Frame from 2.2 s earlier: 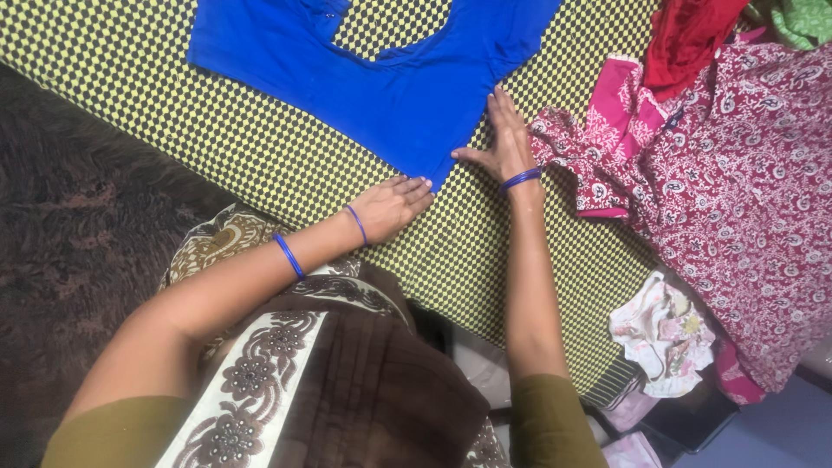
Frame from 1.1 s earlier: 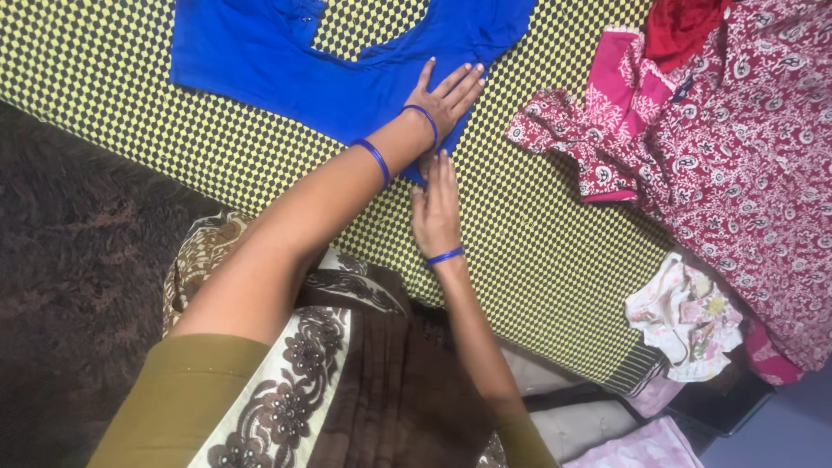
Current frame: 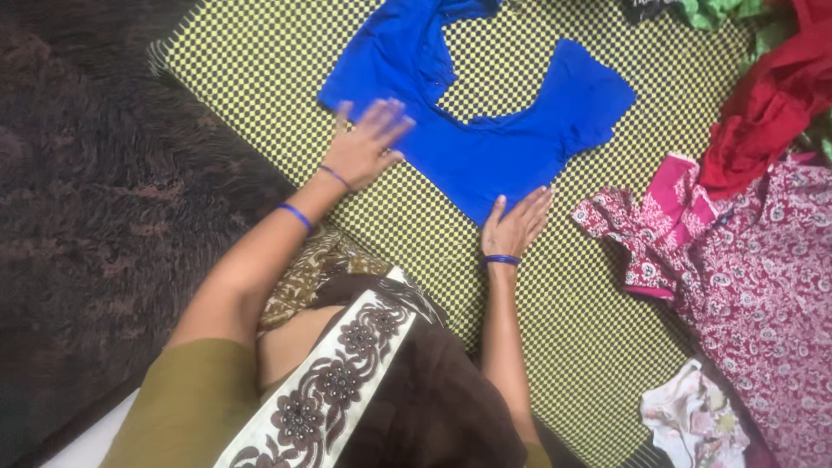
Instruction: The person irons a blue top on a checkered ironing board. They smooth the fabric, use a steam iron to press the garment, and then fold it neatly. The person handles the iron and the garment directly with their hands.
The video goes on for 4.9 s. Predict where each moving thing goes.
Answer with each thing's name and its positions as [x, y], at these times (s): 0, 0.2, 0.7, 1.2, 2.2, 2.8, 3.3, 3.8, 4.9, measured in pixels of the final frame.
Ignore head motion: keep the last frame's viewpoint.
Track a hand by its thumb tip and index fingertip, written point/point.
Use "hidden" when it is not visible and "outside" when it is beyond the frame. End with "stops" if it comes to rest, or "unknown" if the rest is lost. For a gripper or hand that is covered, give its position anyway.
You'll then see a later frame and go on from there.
left hand: [400, 156]/[403, 114] [336, 109]/[319, 70] [355, 33]/[350, 41] [367, 13]/outside outside [392, 64]/[404, 36] [387, 112]/[383, 63] [377, 109]/[368, 61] [343, 126]/[341, 93]
right hand: [502, 196]/[546, 187] [505, 201]/[543, 191] [515, 211]/[536, 208] [443, 160]/[465, 143] [328, 123]/[330, 113] [376, 143]/[377, 120] [416, 160]/[463, 151] [481, 225]/[527, 229] [511, 235]/[516, 232]

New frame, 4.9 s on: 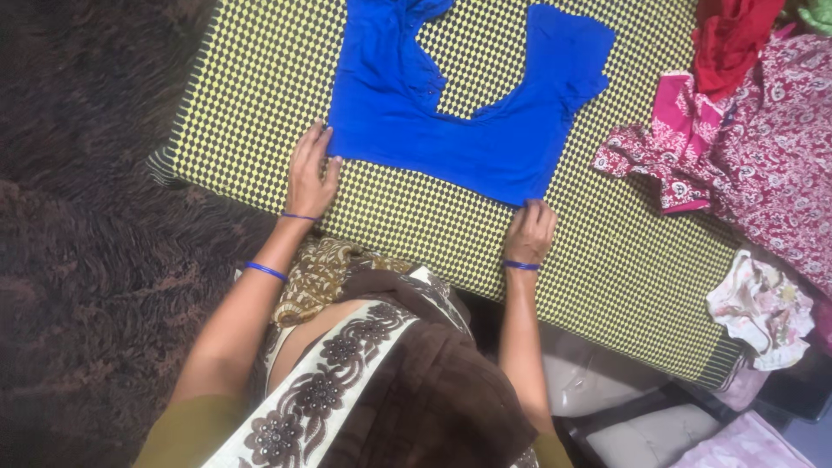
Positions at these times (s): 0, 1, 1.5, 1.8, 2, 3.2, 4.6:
blue top: [449, 143] [450, 144] [452, 144] [450, 144] [450, 146] [457, 161] [473, 116]
left hand: [339, 158]/[328, 128] [333, 152]/[338, 138] [332, 152]/[337, 146] [330, 149]/[337, 137] [333, 149]/[342, 137] [339, 162]/[353, 146] [433, 69]/[407, 54]
right hand: [525, 205]/[529, 201] [535, 207]/[535, 202] [543, 213]/[541, 206] [544, 210]/[547, 196] [548, 209]/[547, 195] [553, 225]/[549, 205] [530, 117]/[540, 123]

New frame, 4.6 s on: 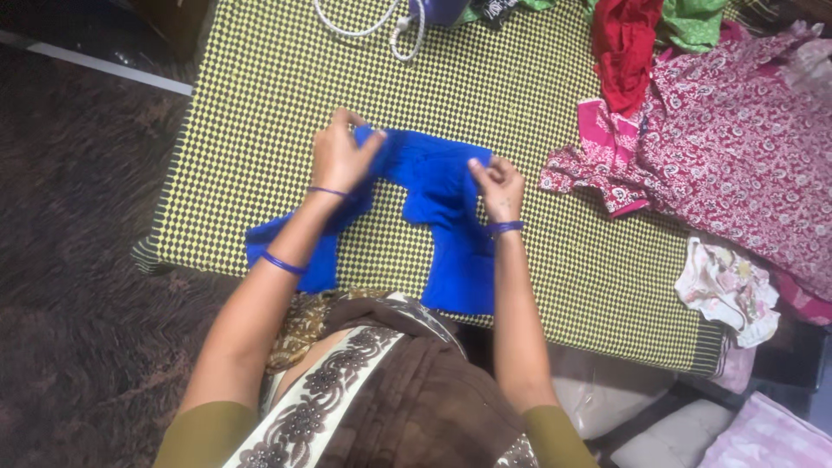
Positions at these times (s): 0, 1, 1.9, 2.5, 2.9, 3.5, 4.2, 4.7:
blue top: [426, 169] [473, 210] [460, 172] [462, 115] [428, 190] [420, 189] [445, 190] [435, 190]
left hand: [381, 135]/[358, 127] [493, 171]/[481, 151] [505, 126]/[517, 119] [405, 57]/[420, 56] [354, 228]/[365, 226] [357, 208]/[317, 180] [497, 164]/[518, 146] [483, 171]/[506, 150]
right hand: [474, 162]/[484, 166] [498, 169]/[504, 150] [456, 189]/[468, 177] [540, 159]/[538, 144] [476, 239]/[474, 232] [428, 237]/[446, 204] [509, 189]/[523, 194] [505, 206]/[518, 205]

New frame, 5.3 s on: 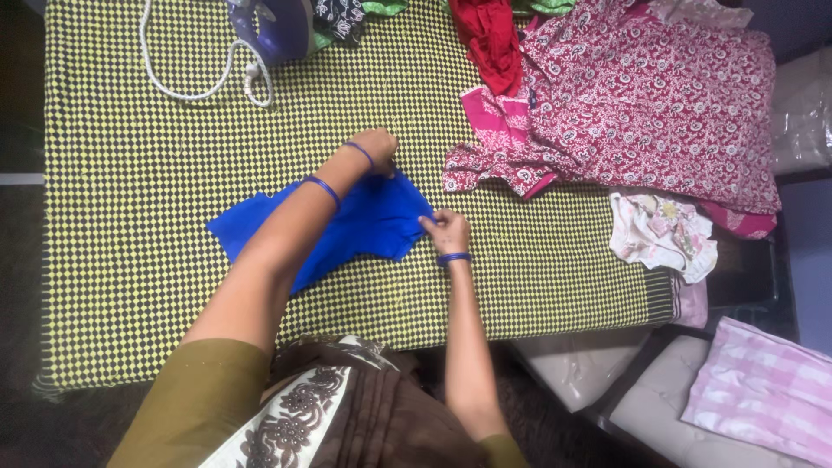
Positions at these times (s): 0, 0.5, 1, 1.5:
blue top: [341, 227] [312, 220] stops
left hand: [388, 178]/[385, 158] [395, 167]/[397, 151] [388, 220]/[383, 181] [359, 257]/[351, 223]
right hand: [421, 218]/[430, 221] [438, 209]/[451, 203] [393, 218]/[422, 198] [401, 258]/[418, 248]

